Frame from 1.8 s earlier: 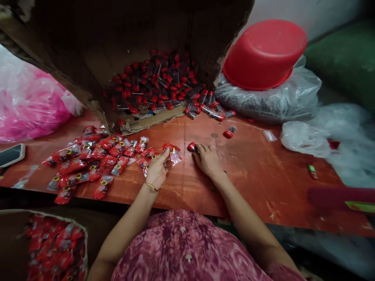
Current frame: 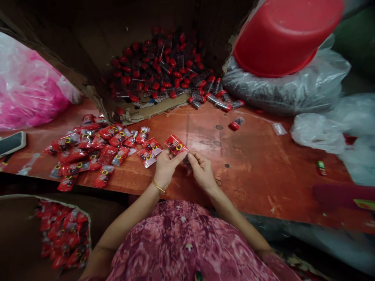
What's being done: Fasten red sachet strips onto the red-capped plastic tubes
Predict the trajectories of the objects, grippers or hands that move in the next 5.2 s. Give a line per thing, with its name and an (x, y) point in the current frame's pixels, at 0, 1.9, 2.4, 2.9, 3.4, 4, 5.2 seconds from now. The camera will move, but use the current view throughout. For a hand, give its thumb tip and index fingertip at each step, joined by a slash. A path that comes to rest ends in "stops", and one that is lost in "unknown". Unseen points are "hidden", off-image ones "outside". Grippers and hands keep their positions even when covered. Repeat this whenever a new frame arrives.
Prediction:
red printed plastic sachet: hidden (176, 150) (176, 150) (181, 142) (191, 136) (180, 144) (172, 148)
red-capped plastic tube: (236, 124) (203, 140) hidden hidden hidden (195, 145) (191, 159)
right hand: (187, 154)/(184, 157) (195, 145)/(201, 136) (182, 154)/(183, 148) (179, 147)/(179, 145) (192, 138)/(190, 148) (182, 148)/(181, 157) (191, 166)/(194, 155)

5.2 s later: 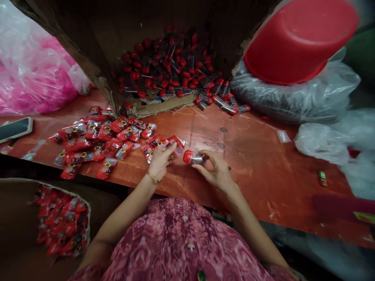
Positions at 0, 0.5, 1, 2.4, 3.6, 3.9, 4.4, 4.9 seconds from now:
red-capped plastic tube: (194, 158) (195, 159) (192, 160) (181, 150) hidden hidden hidden hidden
red printed plastic sachet: hidden hidden hidden hidden (178, 146) (178, 146) (178, 146) (174, 134)
red-capped plastic tube: hidden hidden hidden hidden hidden (203, 142) (210, 150) (210, 150)
left hand: (179, 142)/(175, 150) (176, 143)/(173, 150) (177, 143)/(175, 154) (182, 142)/(182, 145) (160, 136)/(159, 133) (163, 146)/(164, 145) (164, 143)/(166, 142) (174, 144)/(170, 134)
right hand: (194, 165)/(197, 154) (194, 165)/(198, 157) (191, 166)/(195, 158) (180, 156)/(182, 146) (196, 115)/(199, 107) (202, 145)/(201, 133) (188, 154)/(185, 150) (176, 140)/(173, 146)

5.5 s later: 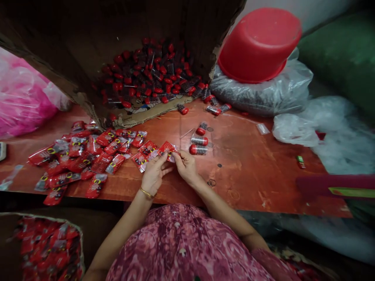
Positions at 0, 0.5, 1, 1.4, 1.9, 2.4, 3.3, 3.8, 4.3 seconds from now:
red-capped plastic tube: (198, 150) (198, 151) (187, 168) (183, 163) (177, 159) (157, 153) hidden hidden hidden
left hand: (171, 154)/(169, 155) (168, 148)/(167, 153) (173, 152)/(172, 160) (174, 154)/(173, 154) (174, 155)/(172, 155) (167, 155)/(168, 158) (153, 152)/(155, 150) (155, 146)/(156, 143) (172, 152)/(170, 156)
right hand: (172, 154)/(173, 162) (197, 154)/(201, 150) (183, 174)/(181, 169) (179, 168)/(180, 162) (172, 164)/(175, 159) (164, 158)/(173, 160) (197, 152)/(197, 148) (180, 154)/(178, 153) (177, 146)/(177, 157)

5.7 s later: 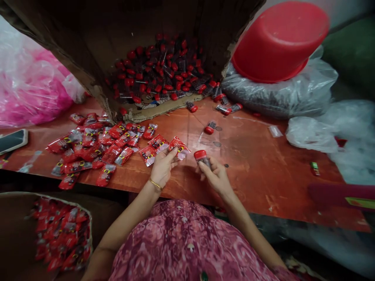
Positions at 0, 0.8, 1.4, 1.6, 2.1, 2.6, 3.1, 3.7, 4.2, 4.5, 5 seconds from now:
red printed plastic sachet: (179, 148) (180, 150) (173, 146) (170, 146) hidden hidden hidden hidden hidden hidden hidden
red-capped plastic tube: (203, 160) (192, 160) (180, 150) (170, 147) hidden hidden hidden hidden hidden hidden hidden
red-capped plastic tube: (210, 127) (210, 127) (210, 127) (210, 127) (205, 130) (199, 146) (207, 147) (207, 147) (207, 147) (203, 153) (192, 162)
left hand: (181, 147)/(178, 148) (191, 153)/(184, 151) (182, 148)/(178, 151) (177, 148)/(175, 151) (115, 118)/(128, 120) (163, 144)/(163, 142) (165, 139)/(165, 136) (185, 149)/(183, 152) (178, 143)/(176, 147) (178, 143)/(177, 148) (184, 148)/(183, 150)
right hand: (200, 162)/(197, 158) (185, 162)/(188, 161) (183, 154)/(185, 154) (175, 152)/(180, 154) (202, 131)/(203, 127) (194, 150)/(194, 146) (182, 147)/(180, 146) (187, 147)/(187, 158) (209, 147)/(199, 143) (202, 158)/(199, 159) (193, 163)/(197, 170)

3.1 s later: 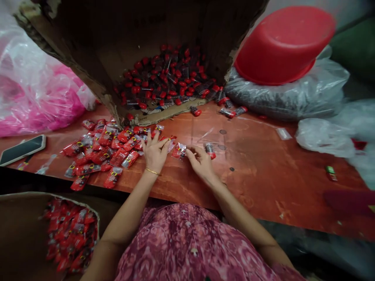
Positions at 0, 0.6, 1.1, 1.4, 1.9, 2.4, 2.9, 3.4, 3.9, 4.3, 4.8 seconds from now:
red printed plastic sachet: (179, 151) (182, 151) (183, 153) (183, 153) (183, 154) (182, 147) (178, 146) (173, 142) (172, 142) (172, 139) (175, 142)
red-capped plastic tube: (210, 151) (210, 151) (211, 151) (207, 157) (196, 165) (188, 156) (183, 151) (176, 146) (174, 147) (173, 143) (176, 145)
left hand: (170, 143)/(170, 140) (188, 153)/(187, 155) (182, 147)/(180, 151) (182, 147)/(181, 152) (187, 151)/(187, 154) (189, 149)/(185, 153) (186, 149)/(184, 153) (178, 143)/(179, 149) (180, 141)/(179, 147) (184, 145)/(185, 149) (181, 143)/(182, 149)
right hand: (186, 150)/(184, 150) (191, 150)/(191, 162) (213, 151)/(204, 146) (206, 162)/(204, 163) (197, 166)/(201, 173) (190, 157)/(189, 164) (186, 155)/(185, 159) (183, 153)/(186, 153) stops

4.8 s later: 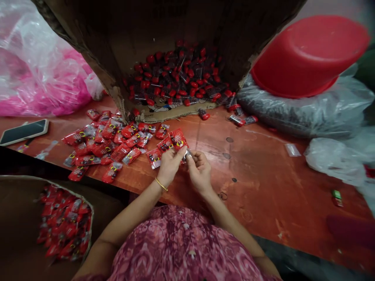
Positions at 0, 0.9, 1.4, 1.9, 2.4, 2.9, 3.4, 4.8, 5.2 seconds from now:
red printed plastic sachet: (179, 143) (159, 139) hidden hidden hidden hidden hidden hidden hidden
red-capped plastic tube: (181, 148) (162, 142) hidden hidden hidden hidden hidden hidden hidden
red printed plastic sachet: hidden hidden (183, 154) (183, 154) (183, 154) (183, 154) (183, 154) (174, 144) (179, 149)
bunch of red-capped tubes: hidden hidden (137, 84) (147, 94) (171, 109) (206, 121) (218, 129) stops
left hand: (187, 146)/(187, 153) (166, 140)/(168, 144) (129, 138)/(134, 134) (156, 155)/(157, 145) (167, 162)/(168, 148) (170, 160)/(170, 149) (175, 155)/(173, 148) (176, 147)/(174, 151) (171, 145)/(169, 151)
right hand: (187, 156)/(188, 155) (169, 152)/(170, 149) (125, 86)/(126, 78) (137, 87)/(142, 84) (160, 101)/(162, 98) (189, 120)/(190, 114) (205, 134)/(202, 127) (179, 147)/(180, 157) (193, 145)/(197, 142)

